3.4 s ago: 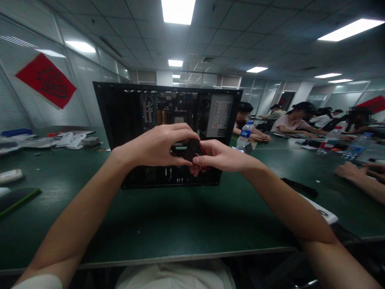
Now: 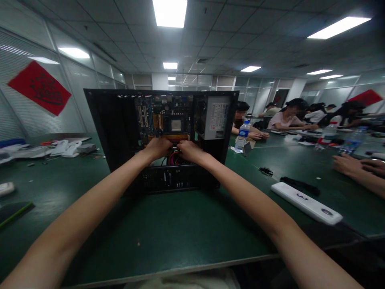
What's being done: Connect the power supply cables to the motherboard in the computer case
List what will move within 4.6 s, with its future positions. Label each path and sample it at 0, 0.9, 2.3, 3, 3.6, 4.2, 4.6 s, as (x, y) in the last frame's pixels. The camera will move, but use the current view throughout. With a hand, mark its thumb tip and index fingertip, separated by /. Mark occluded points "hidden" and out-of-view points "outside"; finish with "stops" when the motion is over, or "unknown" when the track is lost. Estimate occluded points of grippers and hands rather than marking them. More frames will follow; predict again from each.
right hand: (179, 153)/(178, 151) (177, 150)/(176, 150) (179, 147)/(178, 148) (179, 147)/(179, 148) (179, 149)/(177, 146) (185, 148)/(183, 151) (185, 148)/(184, 151)

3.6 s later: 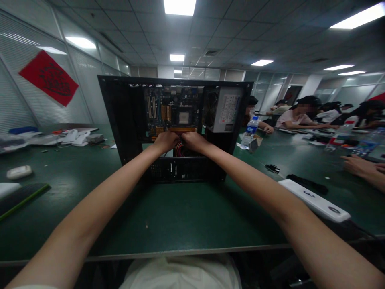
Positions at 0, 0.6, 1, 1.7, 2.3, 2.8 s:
right hand: (184, 142)/(183, 139) (190, 141)/(188, 144) stops

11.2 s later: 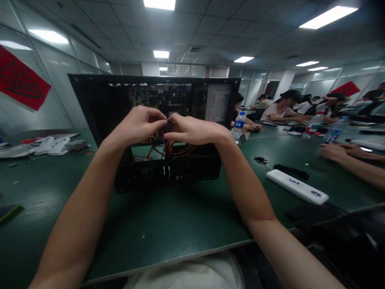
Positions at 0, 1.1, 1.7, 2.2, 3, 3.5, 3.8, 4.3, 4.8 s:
multicolored power cable bundle with black connector: (173, 140) (179, 137) (181, 136) (181, 136) (180, 137) (181, 137) (180, 137) (181, 137) (181, 142)
left hand: (167, 123)/(169, 125) (168, 140)/(179, 109) (171, 134)/(180, 106) (170, 132)/(178, 108) (173, 134)/(174, 110) (174, 135)/(174, 110) (173, 137)/(177, 112) (175, 138)/(177, 113) (176, 146)/(178, 125)
right hand: (164, 139)/(168, 132) (170, 129)/(162, 124) (169, 132)/(160, 121) (168, 131)/(157, 115) (167, 133)/(154, 100) (168, 135)/(153, 102) (169, 136)/(151, 105) (169, 134)/(152, 105) (172, 145)/(150, 114)

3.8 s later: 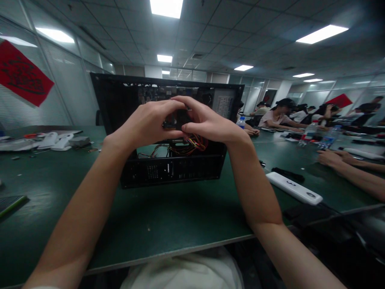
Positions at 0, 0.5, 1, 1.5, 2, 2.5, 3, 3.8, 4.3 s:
multicolored power cable bundle with black connector: (190, 134) (191, 134) (191, 139) (190, 141) (191, 136) (187, 129) (187, 139) (184, 141) (181, 145)
left hand: (183, 135)/(187, 111) (185, 135)/(188, 113) (185, 143)/(187, 124) (183, 137)/(179, 122) (185, 131)/(183, 111) (180, 131)/(179, 107) (175, 129)/(179, 114) (175, 134)/(180, 132) (175, 141)/(178, 143)
right hand: (181, 132)/(166, 103) (181, 131)/(166, 103) (183, 141)/(164, 111) (183, 137)/(164, 109) (179, 131)/(165, 101) (183, 109)/(175, 88) (173, 129)/(165, 120) (183, 135)/(179, 136) (186, 139)/(183, 138)

